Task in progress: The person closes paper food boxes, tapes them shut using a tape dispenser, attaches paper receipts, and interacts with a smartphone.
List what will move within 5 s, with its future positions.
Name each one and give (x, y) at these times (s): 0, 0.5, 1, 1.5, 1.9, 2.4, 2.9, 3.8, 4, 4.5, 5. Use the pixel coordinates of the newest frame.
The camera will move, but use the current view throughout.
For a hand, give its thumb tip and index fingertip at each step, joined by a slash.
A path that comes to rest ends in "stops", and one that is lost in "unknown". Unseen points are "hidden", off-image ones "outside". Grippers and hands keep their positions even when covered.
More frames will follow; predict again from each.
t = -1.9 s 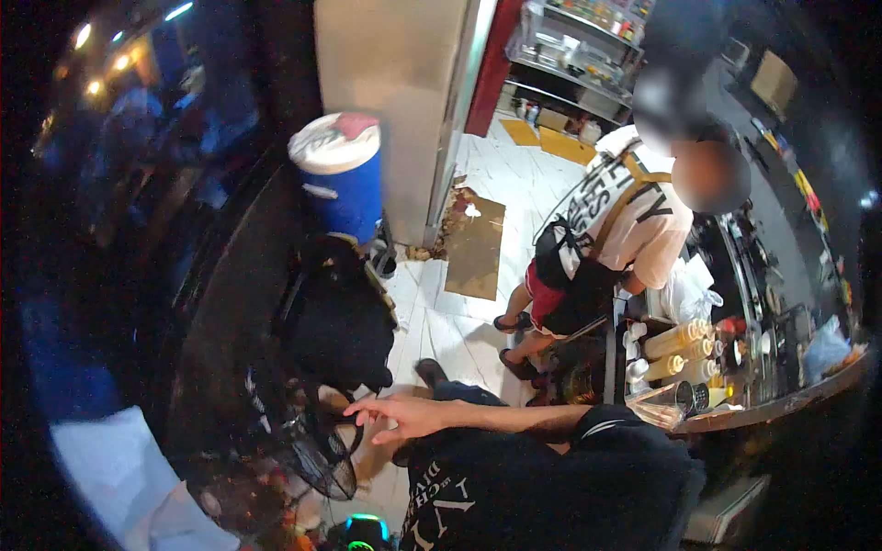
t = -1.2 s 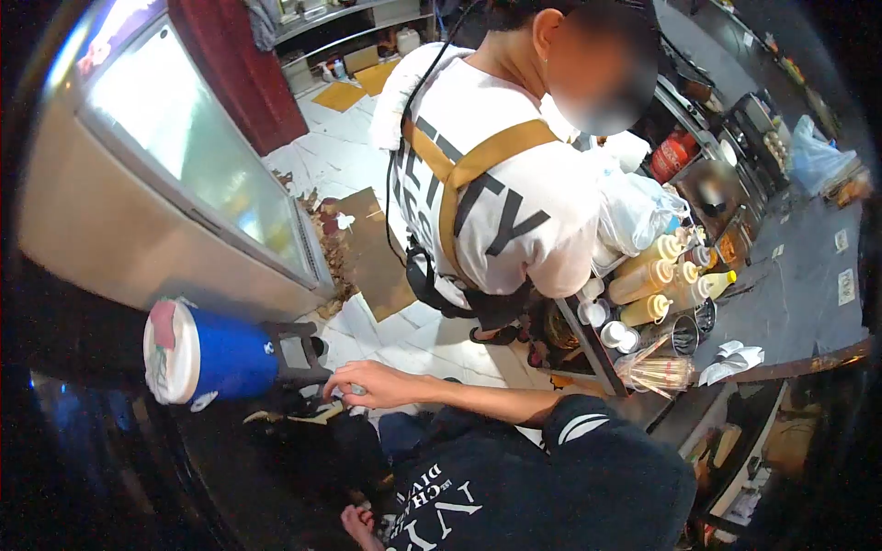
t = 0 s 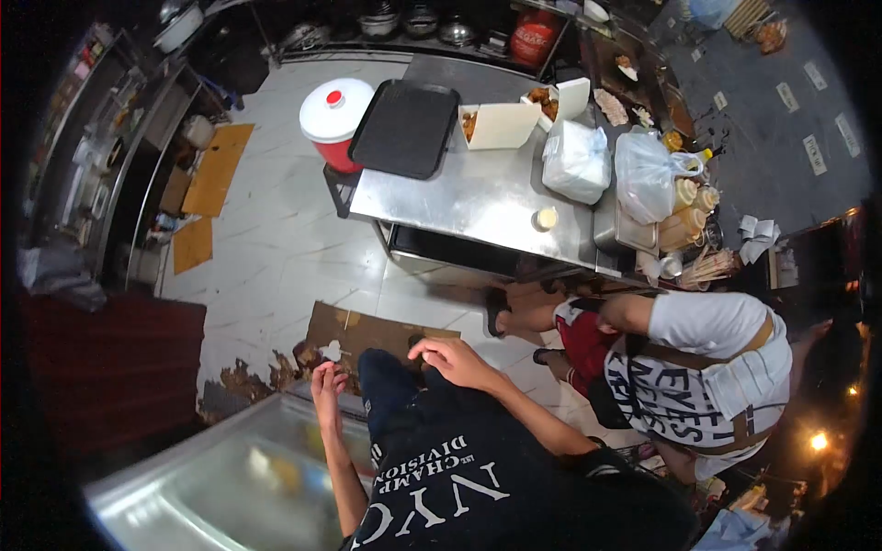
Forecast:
white paper food box of orange-sauced chicken: (498, 127) (498, 127) (498, 127) (498, 127) (498, 127) (498, 127) (498, 127) (498, 127) (494, 123) (489, 172) (497, 204)
small plastic cup of pale sauce: (546, 218) (546, 218) (546, 218) (546, 218) (546, 218) (546, 218) (546, 218) (563, 218) (569, 223) stops
left hand: (329, 368)/(333, 365) (317, 239)/(322, 240) (487, 203)/(495, 200) (606, 149)/(606, 147) (618, 173)/(621, 172) (623, 205)/(627, 206) (520, 202)/(525, 203) (473, 146)/(457, 132) (471, 148)/(452, 130) (463, 196)/(458, 171) (517, 172)/(519, 173)
right hand: (426, 356)/(416, 355) (423, 292)/(428, 279) (435, 260)/(428, 252) (457, 258)/(444, 249) (456, 256)/(433, 237) (476, 221)/(465, 210) (519, 322)/(528, 327) (554, 196)/(570, 179) (519, 145)/(536, 129) (506, 194)/(522, 180) (535, 209)/(528, 215)

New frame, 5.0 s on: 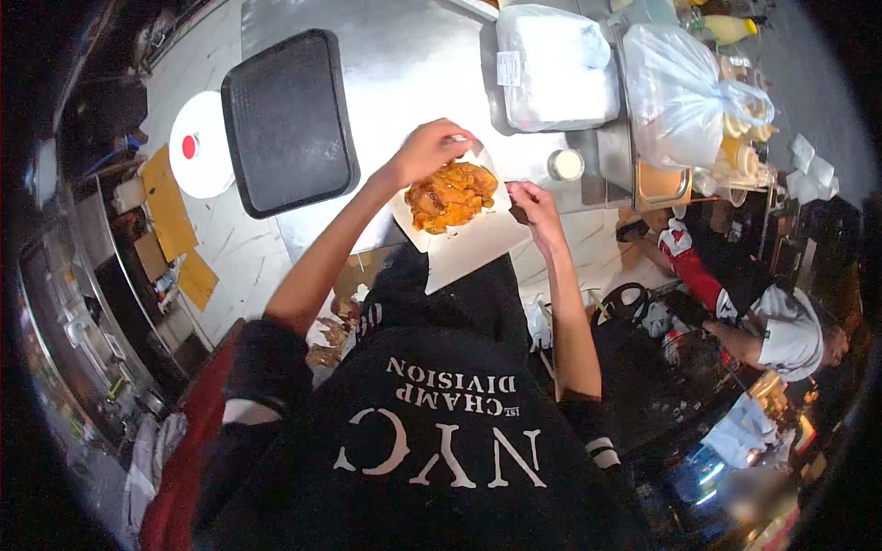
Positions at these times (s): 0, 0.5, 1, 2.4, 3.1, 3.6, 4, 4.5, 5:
white paper food box of orange-sauced chicken: (456, 207) (456, 203) (462, 204) (437, 207) (440, 205) (440, 207) (429, 209) (439, 207) (440, 206)
left hand: (468, 148)/(473, 140) (491, 169)/(488, 164) (482, 166)/(487, 164) (381, 208)/(391, 204) (405, 193)/(402, 185) (406, 200)/(402, 188) (392, 203)/(385, 200) (397, 206)/(394, 202) (403, 209)/(391, 211)
right hand: (513, 187)/(505, 189) (506, 192)/(501, 190) (500, 196)/(500, 187) (514, 204)/(513, 202) (402, 175)/(401, 168) (403, 172)/(403, 167) (397, 169)/(389, 167) (411, 171)/(400, 176) (404, 175)/(396, 168)

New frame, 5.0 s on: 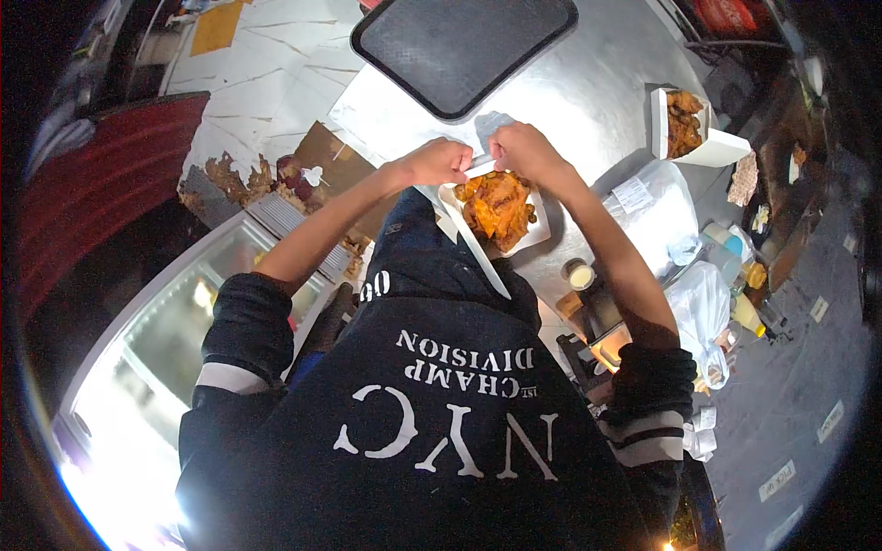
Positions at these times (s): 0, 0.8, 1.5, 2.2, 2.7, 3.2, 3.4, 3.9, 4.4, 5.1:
white paper food box of orange-sauced chicken: (496, 214) (492, 212) (496, 214) (495, 212) (500, 244) (497, 226) (500, 220) (495, 212) (503, 225) (502, 212)
left hand: (468, 182)/(457, 173) (434, 200)/(448, 190) (442, 209)/(427, 204) (452, 214)/(451, 179) (481, 229)/(530, 199) (482, 243)/(516, 220) (483, 247)/(515, 230) (474, 260)/(485, 246) (481, 203)/(490, 184) (487, 180)/(488, 167)
right hand: (500, 165)/(502, 155) (517, 270)/(517, 266) (501, 272)/(508, 262) (493, 256)/(525, 247) (528, 251)/(550, 235) (524, 240)/(540, 220) (522, 236)/(537, 219) (518, 226)/(533, 212) (538, 256)/(553, 247) (534, 242)/(540, 241)

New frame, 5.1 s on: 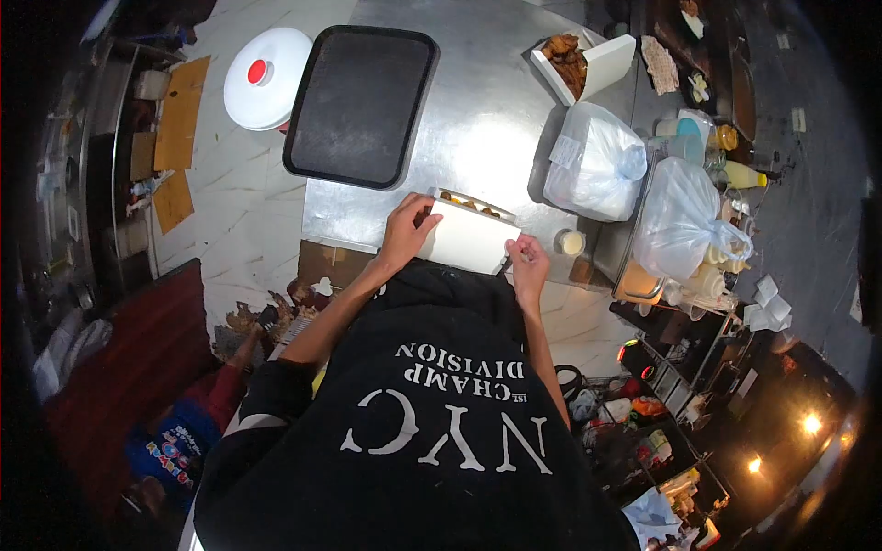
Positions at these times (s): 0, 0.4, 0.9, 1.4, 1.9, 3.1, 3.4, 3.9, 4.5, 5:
left hand: (440, 216)/(435, 206) (446, 206)/(441, 193) (434, 236)/(425, 219) (436, 231)/(422, 226) (430, 228)/(424, 220) (432, 227)/(424, 221) (430, 225)/(424, 220) (432, 225)/(425, 221) (436, 226)/(429, 221) (449, 234)/(430, 224)

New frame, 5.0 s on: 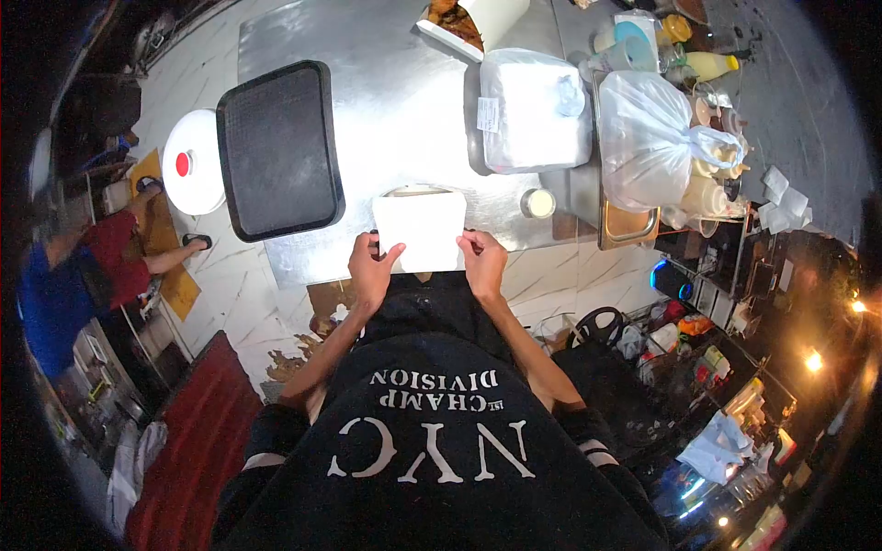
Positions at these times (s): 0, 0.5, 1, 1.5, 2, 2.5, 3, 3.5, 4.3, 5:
white paper food box of orange-sauced chicken: (420, 230) (420, 230) (424, 233) (428, 232) (429, 232) (429, 232) (431, 233) (428, 232) (435, 246) (434, 247)
left hand: (401, 246)/(380, 243) (404, 244)/(379, 234) (408, 234)/(407, 192) (416, 223)/(413, 194) (415, 213)/(416, 198) (413, 209)/(416, 199) (418, 208)/(418, 201) (419, 203)/(416, 200) (420, 213)/(417, 211) (423, 213)/(421, 209)
right hand: (460, 240)/(465, 236) (460, 238)/(465, 237) (460, 237)/(466, 202) (458, 238)/(461, 202) (456, 234)/(460, 198) (457, 235)/(464, 194) (454, 232)/(471, 207) (457, 235)/(472, 201) (452, 242)/(466, 218) (452, 241)/(464, 229)

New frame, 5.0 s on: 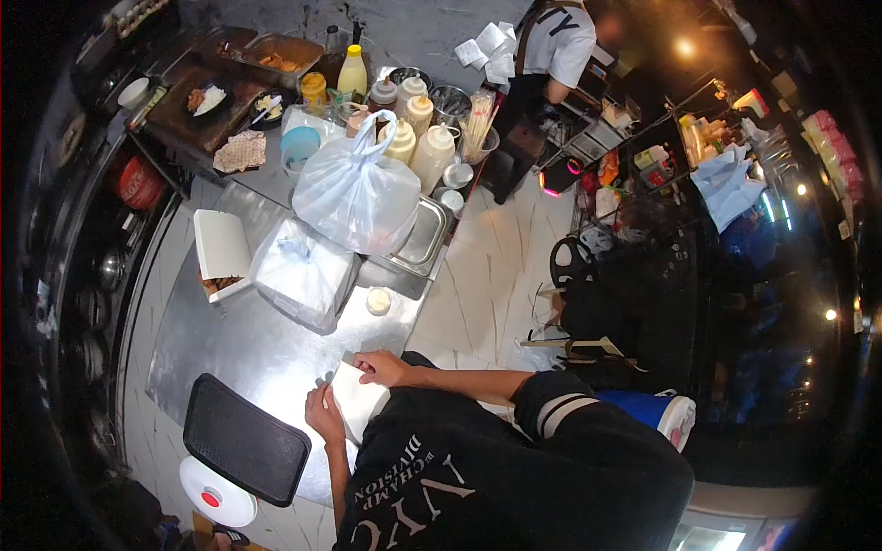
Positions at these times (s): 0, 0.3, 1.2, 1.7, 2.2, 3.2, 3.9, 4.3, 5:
white paper food box of orange-sauced chicken: (358, 397) (357, 397) (357, 400) (357, 401) (370, 410) stops
left hand: (329, 389)/(327, 388) (332, 395)/(327, 392) (326, 397)/(326, 399) (326, 395)/(325, 397) (341, 406)/(339, 405) (348, 439)/(350, 451) (353, 443)/(348, 442) (361, 447)/(351, 445) (356, 440)/(355, 445)
right hand: (362, 383)/(359, 369) (361, 380)/(361, 367) (362, 381)/(364, 369) (362, 382)/(363, 370) (374, 391)/(382, 383) (378, 394)/(384, 385) stops

